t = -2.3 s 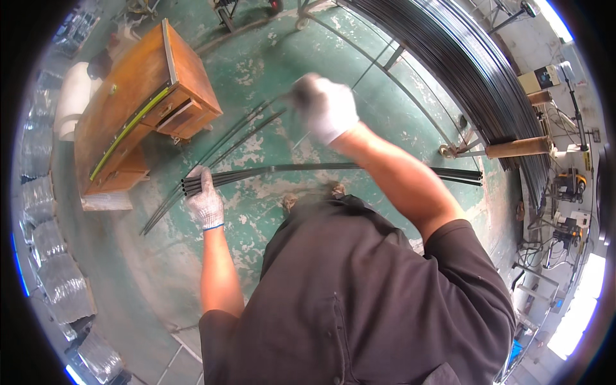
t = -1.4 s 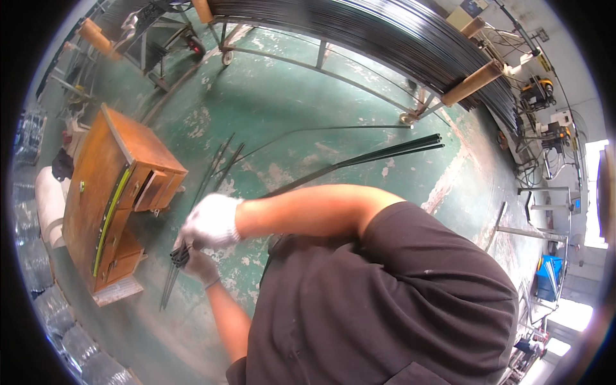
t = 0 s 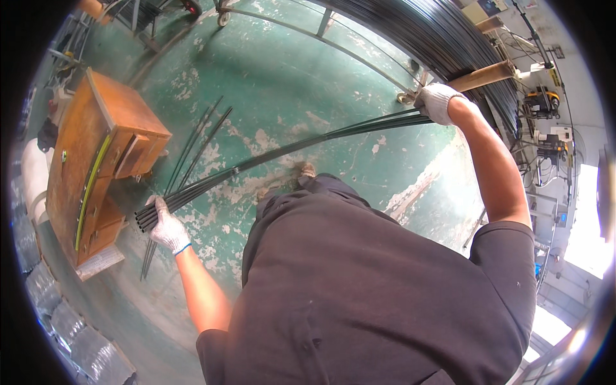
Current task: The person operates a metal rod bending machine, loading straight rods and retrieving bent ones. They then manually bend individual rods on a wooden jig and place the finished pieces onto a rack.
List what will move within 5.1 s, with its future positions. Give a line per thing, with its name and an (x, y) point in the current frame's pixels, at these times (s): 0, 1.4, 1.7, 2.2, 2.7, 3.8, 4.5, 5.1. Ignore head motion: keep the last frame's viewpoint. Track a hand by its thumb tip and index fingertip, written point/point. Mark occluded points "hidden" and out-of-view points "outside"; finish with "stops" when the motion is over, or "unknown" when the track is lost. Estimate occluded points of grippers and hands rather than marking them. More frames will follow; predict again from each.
bundle of bent black metal rods: (284, 151) (309, 146) (307, 146) (304, 145) (263, 158) stops
right hand: (428, 108)/(425, 108) (414, 109)/(418, 101) (414, 106)/(414, 100) (409, 103)/(410, 106) (416, 100)/(417, 98) stops

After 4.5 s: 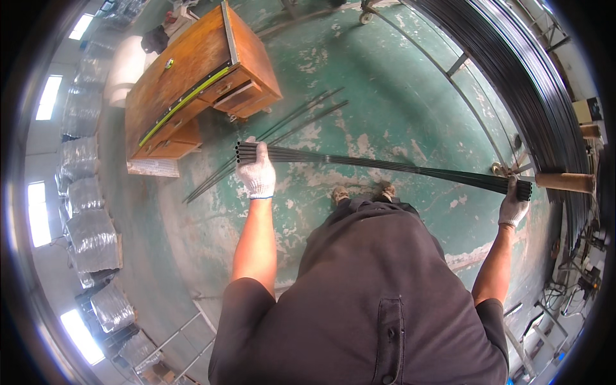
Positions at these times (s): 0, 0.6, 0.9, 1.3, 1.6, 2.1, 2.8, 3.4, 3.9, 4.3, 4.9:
bundle of bent black metal rods: (372, 164) (373, 164) (372, 164) (372, 164) (372, 164) (372, 164) (373, 164) (375, 165) (379, 164) (382, 165) (433, 152)
left hand: (261, 144)/(255, 139) (263, 144)/(257, 138) (264, 143)/(258, 137) (264, 142)/(258, 138) (264, 143)/(259, 139) (264, 143)/(259, 139) (263, 144)/(259, 140) (260, 145)/(257, 144) (261, 138)/(257, 139) (282, 111)/(275, 111) (433, 22)/(427, 18)
right hand: (513, 177)/(515, 177) (513, 175)/(514, 175) (512, 175)/(514, 174) (511, 175)/(514, 174) (511, 175)/(513, 176) (511, 175)/(513, 175) (512, 175)/(514, 174) (511, 179)/(513, 175) (505, 177)/(504, 178) (519, 180)/(518, 182) (570, 202)/(565, 207)

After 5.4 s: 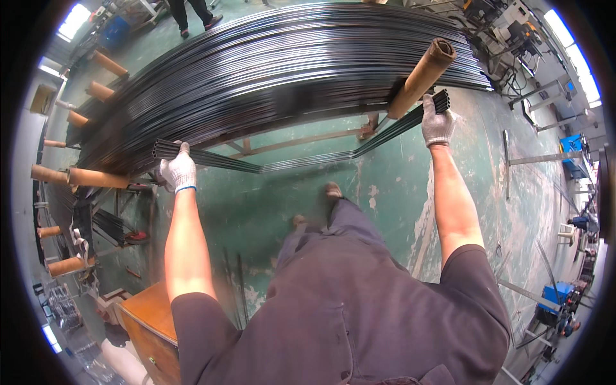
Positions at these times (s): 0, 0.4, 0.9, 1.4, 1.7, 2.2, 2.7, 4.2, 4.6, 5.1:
U-shaped black metal rod: hidden hidden (310, 131) (263, 149) (187, 230) (122, 273) (132, 272) (142, 315) (147, 310) (149, 312)
left hand: (185, 144)/(180, 144) (185, 127)/(178, 133) (191, 141)/(190, 141) (114, 177)/(113, 173) (137, 249)/(141, 246) (159, 305)/(163, 305) (154, 350)/(155, 348) (165, 338)/(168, 340) (165, 330)/(168, 331) (163, 326)/(165, 329)
right hand: (426, 96)/(428, 101) (403, 71)/(408, 77) (392, 106)/(394, 106) (412, 45)/(406, 42) outside unknown

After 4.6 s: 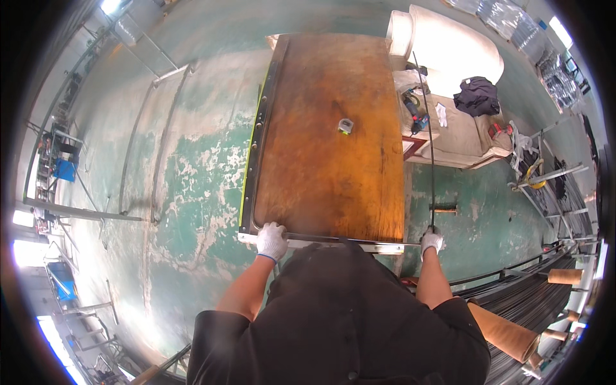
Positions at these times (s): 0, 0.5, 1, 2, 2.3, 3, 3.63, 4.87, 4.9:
left hand: (286, 236)/(283, 234) (286, 245)/(284, 239) stops
right hand: (429, 225)/(428, 225) (423, 236)/(422, 238) (426, 236)/(423, 237) (415, 235)/(413, 238) (426, 235)/(429, 235) (438, 212)/(435, 223) stops

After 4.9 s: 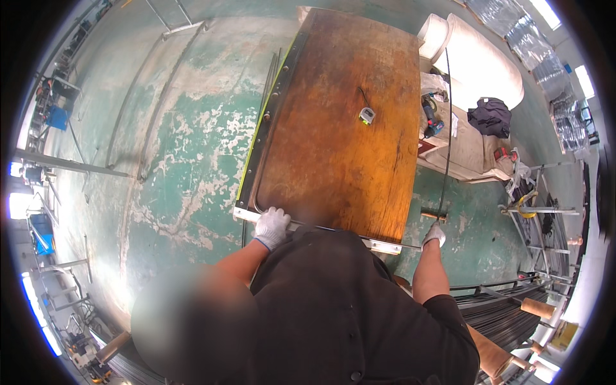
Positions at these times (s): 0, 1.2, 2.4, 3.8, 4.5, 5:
U-shaped black metal rod: (340, 231) (361, 234) (257, 219) (342, 232) stops
left hand: (286, 226)/(284, 222) (295, 223)/(295, 217) (83, 195)/(92, 176) (284, 220)/(284, 218) (282, 226)/(281, 219) (283, 227)/(281, 221)
right hand: (436, 220)/(430, 229) (471, 224)/(468, 219) (347, 186)/(350, 188) (431, 226)/(431, 226) (421, 242)/(417, 242) (425, 227)/(428, 230)

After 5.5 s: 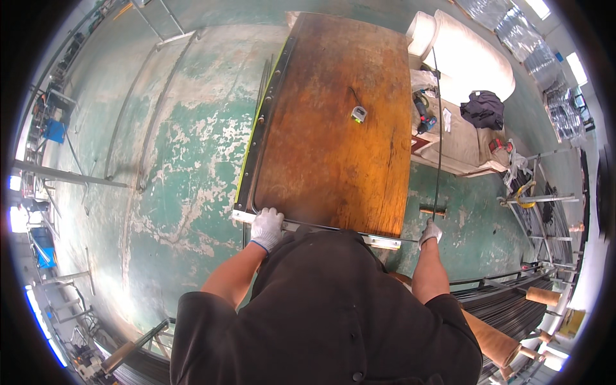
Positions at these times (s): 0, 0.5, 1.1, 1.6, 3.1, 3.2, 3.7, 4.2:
U-shaped black metal rod: (339, 229) (338, 228) (337, 228) (337, 228) (340, 190) (348, 188) (259, 271) (178, 349)
left hand: (286, 230)/(279, 221) (280, 225)/(279, 221) (280, 225)/(279, 221) (282, 225)/(280, 221) (220, 147)/(210, 141) (210, 142)/(200, 136) (86, 228)/(88, 218) outside
right hand: (428, 217)/(425, 223) (427, 216)/(426, 223) (427, 216)/(425, 222) (428, 217)/(427, 222) (487, 204)/(475, 213) (496, 213)/(482, 219) (530, 198)/(502, 192) (89, 182)/(98, 161)

